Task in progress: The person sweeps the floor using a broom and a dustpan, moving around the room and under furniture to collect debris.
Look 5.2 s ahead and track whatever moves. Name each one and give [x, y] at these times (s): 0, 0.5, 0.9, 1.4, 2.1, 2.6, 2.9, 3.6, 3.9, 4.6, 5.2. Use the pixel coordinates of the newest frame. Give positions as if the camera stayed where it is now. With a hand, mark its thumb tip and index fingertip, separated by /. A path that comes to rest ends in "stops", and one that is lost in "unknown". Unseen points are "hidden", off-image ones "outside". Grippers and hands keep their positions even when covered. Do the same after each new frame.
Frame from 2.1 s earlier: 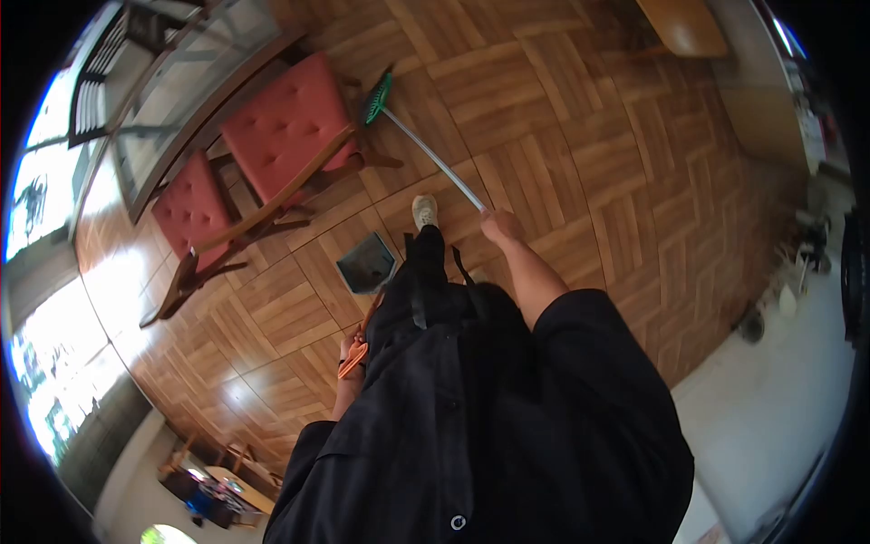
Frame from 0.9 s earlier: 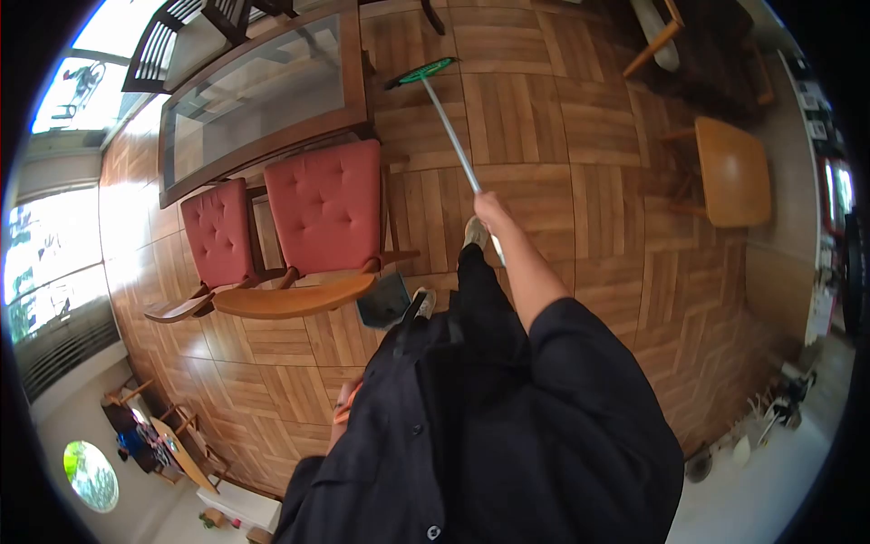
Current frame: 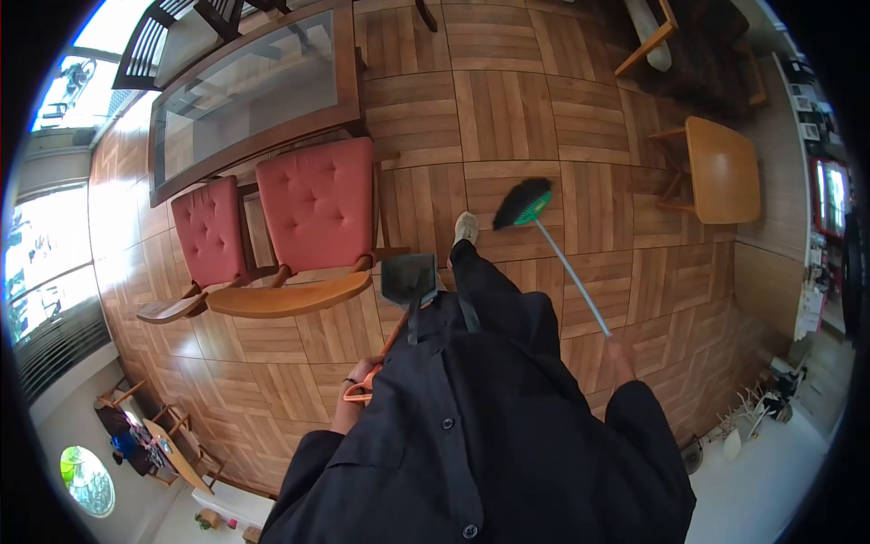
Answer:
green broom with silver handle: [571, 275] [541, 207] [469, 74] [564, 161] [681, 274] [496, 24] outside [439, 37] [531, 116] [629, 218] outside
gray dustpan with orange handle: [411, 290] [422, 300] [450, 262] [507, 191] [503, 94] [420, 63] [395, 56] [392, 70] [419, 79] [471, 62] outside
left hand: [384, 358]/[391, 362] [394, 368]/[401, 372] [437, 362]/[447, 366] [475, 268]/[478, 274] [482, 131]/[489, 139] [432, 105]/[431, 108] [414, 100]/[413, 107] [410, 117]/[411, 123] [415, 124]/[414, 129] [446, 86]/[450, 90] [426, 19]/[424, 21]
right hand: [610, 333]/[615, 348] [574, 290]/[573, 310] [511, 116]/[515, 133] [606, 219]/[607, 234] [701, 300]/[703, 313] [573, 54]/[589, 69] outside/[438, 7] [489, 57]/[502, 73] [580, 172]/[587, 196] [642, 280]/[641, 297] outside

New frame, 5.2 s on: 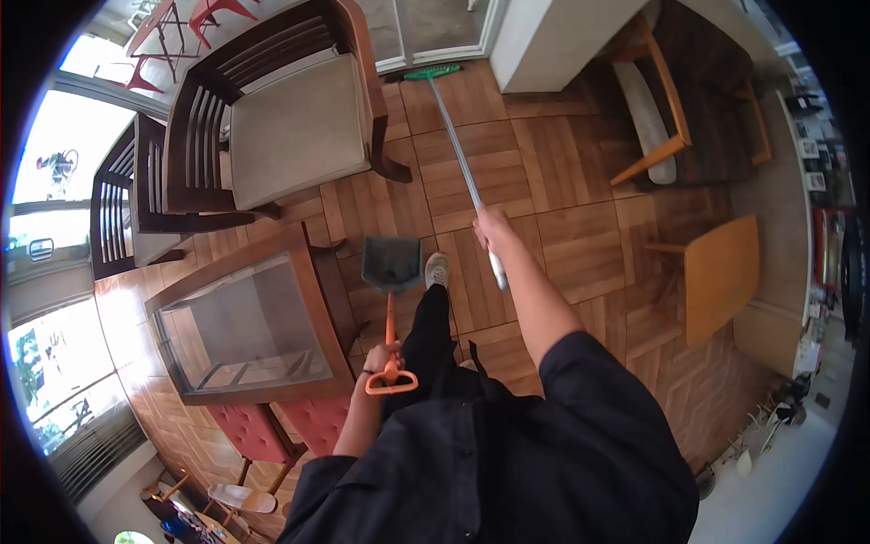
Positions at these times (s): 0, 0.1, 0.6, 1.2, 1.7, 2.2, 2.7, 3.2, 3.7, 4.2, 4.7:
green broom with silver handle: [461, 159] [445, 133] [530, 286] [623, 449] [589, 249] [520, 117] [615, 335] [653, 434] [653, 200] [643, 150] [673, 358]
gray dustpan with orange handle: [391, 279] [391, 269] [427, 269] [499, 317] [487, 266] [467, 201] [547, 226] [592, 240] [571, 184] [572, 139] [615, 189]
left hand: [397, 341]/[396, 348] [395, 336]/[393, 343] [404, 321]/[401, 326] [459, 339]/[464, 344] [461, 302]/[463, 296] [450, 260]/[445, 263] [506, 225]/[509, 236] [556, 220]/[550, 240] [548, 189]/[553, 197] [549, 149]/[557, 154] [590, 179]/[591, 184]
right hand: [482, 200]/[477, 223] [460, 169]/[457, 187] [560, 358]/[560, 370] [617, 494]/[613, 503] [603, 323]/[595, 332] [554, 164]/[558, 185] [616, 396]/[610, 411] [648, 459]/[645, 465] [676, 264]/[670, 281] [662, 201]/[655, 214] [673, 407]/[667, 419]

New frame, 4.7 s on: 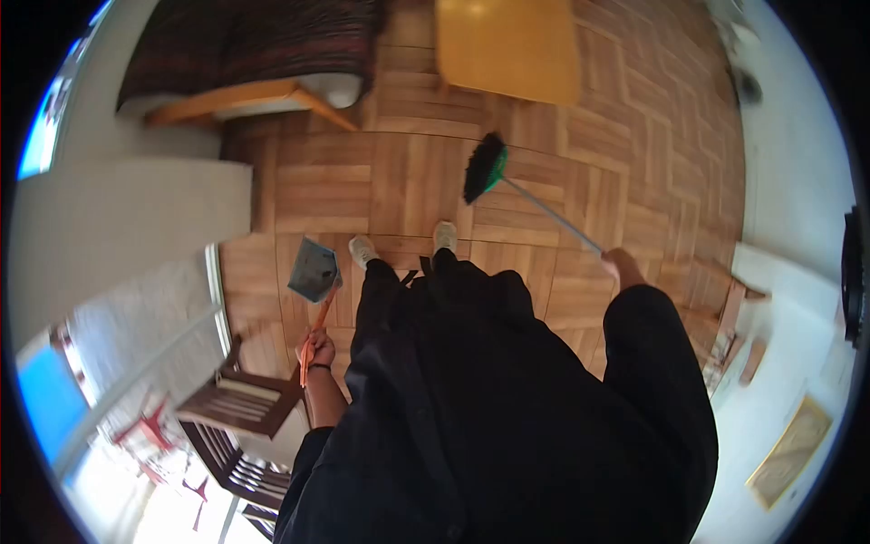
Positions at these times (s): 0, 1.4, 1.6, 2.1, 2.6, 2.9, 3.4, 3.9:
green broom with silver handle: [549, 212] [252, 137] [287, 141] [482, 200] [630, 223] [540, 172] [522, 142] [584, 144]
gray dustpan with orange handle: [321, 279] [261, 271] [272, 271] [313, 234] [371, 198] [356, 206] [333, 188] [325, 146]
left hand: [308, 329]/[312, 329] [282, 331]/[287, 328] [282, 331]/[289, 326] [285, 279]/[290, 282] [326, 252]/[340, 258] [329, 255]/[338, 257] [311, 227]/[322, 227] [300, 190]/[313, 190]
right hand: [602, 252]/[612, 259] [284, 148]/[299, 153] [323, 161]/[338, 175] [545, 247]/[560, 260] [643, 255]/[645, 260] [593, 201]/[605, 216] [575, 177]/[591, 191] [621, 176]/[629, 189]

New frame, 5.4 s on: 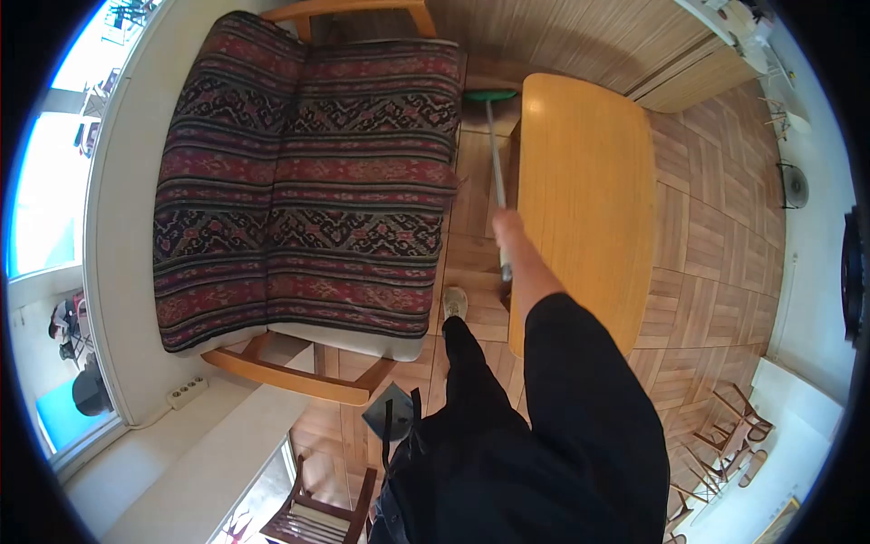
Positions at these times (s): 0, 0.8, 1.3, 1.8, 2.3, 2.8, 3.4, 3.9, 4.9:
green broom with silver handle: [498, 174] [477, 352] [508, 472] [599, 513] [629, 486] [683, 454] [726, 395] [726, 342] [732, 322]
gray dustpan with orange handle: [389, 415] [380, 435] [382, 461] [432, 474] [506, 488] [558, 457] [613, 405] [658, 387] [661, 380]
left hand: [385, 446]/[388, 452] [361, 472]/[363, 477] [360, 484]/[361, 488] [404, 485]/[404, 489] [471, 514]/[476, 515] [530, 479]/[533, 482] [579, 448]/[580, 451] [641, 447]/[639, 449] [640, 441]/[640, 441]
right hand: [500, 205]/[498, 222] [494, 399]/[492, 416] [528, 512]/[536, 512] [601, 531]/[604, 532] [639, 499]/[642, 500] [685, 472]/[684, 474] [726, 413]/[723, 419] [729, 357]/[727, 361] [737, 338]/[734, 342]

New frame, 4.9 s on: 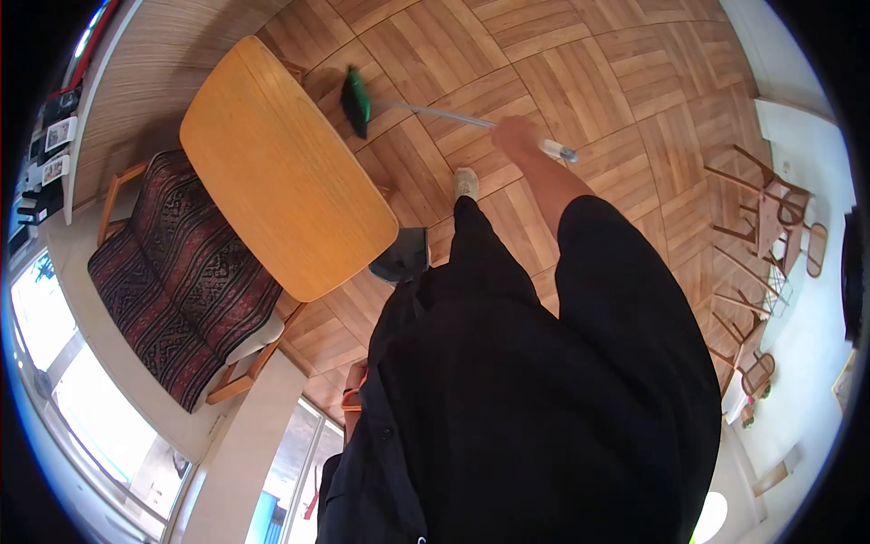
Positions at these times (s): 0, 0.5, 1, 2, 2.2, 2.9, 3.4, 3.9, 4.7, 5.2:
green broom with silver handle: [449, 116] [572, 265] [556, 437] [563, 216] [597, 214] [591, 414] [649, 321] [688, 198] [666, 380] [713, 275]
gray dustpan with orange handle: [402, 262] [402, 304] [455, 313] [464, 243] [479, 224] [578, 226] [582, 184] [576, 157] [677, 199] [653, 171]
left hand: [373, 358]/[382, 357] [360, 355]/[365, 357] [409, 330]/[408, 331] [421, 271]/[420, 275] [434, 252]/[431, 257] [535, 224]/[536, 233] [544, 190]/[548, 198] [547, 152]/[551, 158] [656, 183]/[656, 193] [634, 171]/[637, 179]
right hand: [492, 126]/[508, 131] [575, 349]/[581, 358] [551, 471]/[551, 473] [561, 272]/[556, 283] [601, 263]/[589, 276] [580, 439]/[575, 442] [642, 349]/[637, 350] [685, 248]/[672, 260] [661, 393]/[657, 396] [708, 296]/[704, 298]

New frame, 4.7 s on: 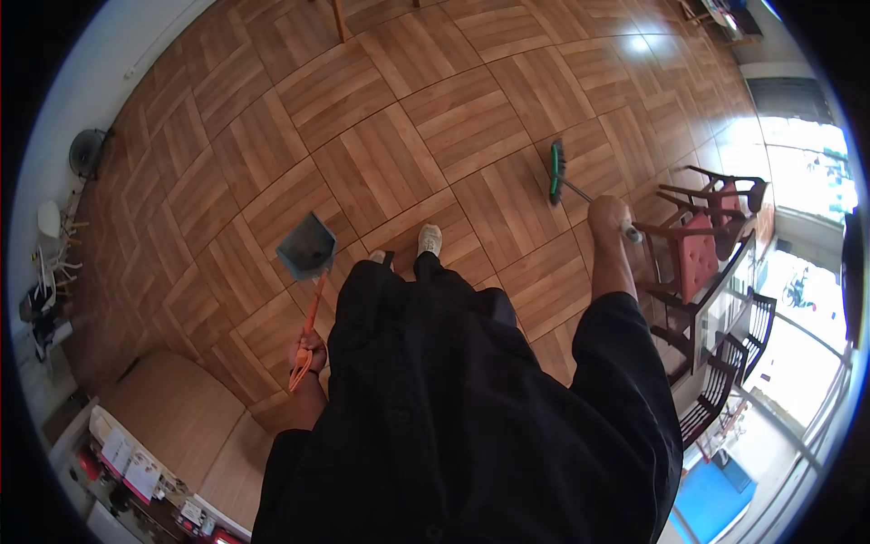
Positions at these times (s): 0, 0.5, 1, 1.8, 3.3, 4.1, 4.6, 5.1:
green broom with silver handle: [582, 194] [386, 176] [314, 181] [618, 114] [462, 48] [512, 5] [284, 43] [335, 15]
gray dustpan with orange handle: [314, 260] [300, 291] [308, 293] [339, 134] [295, 164] [335, 125] [279, 144] [260, 131]
left hand: [300, 329]/[308, 327] [303, 338]/[307, 336] [297, 318]/[300, 319] [303, 193]/[309, 194] [296, 196]/[299, 194] [317, 165]/[328, 164] [280, 181]/[284, 175] [267, 158]/[269, 156]
right hand: [599, 209]/[604, 214] [416, 187]/[422, 189] [387, 169]/[418, 169] [633, 136]/[633, 140] [555, 46]/[573, 53] [529, 13]/[531, 17] [316, 28]/[329, 27] outside

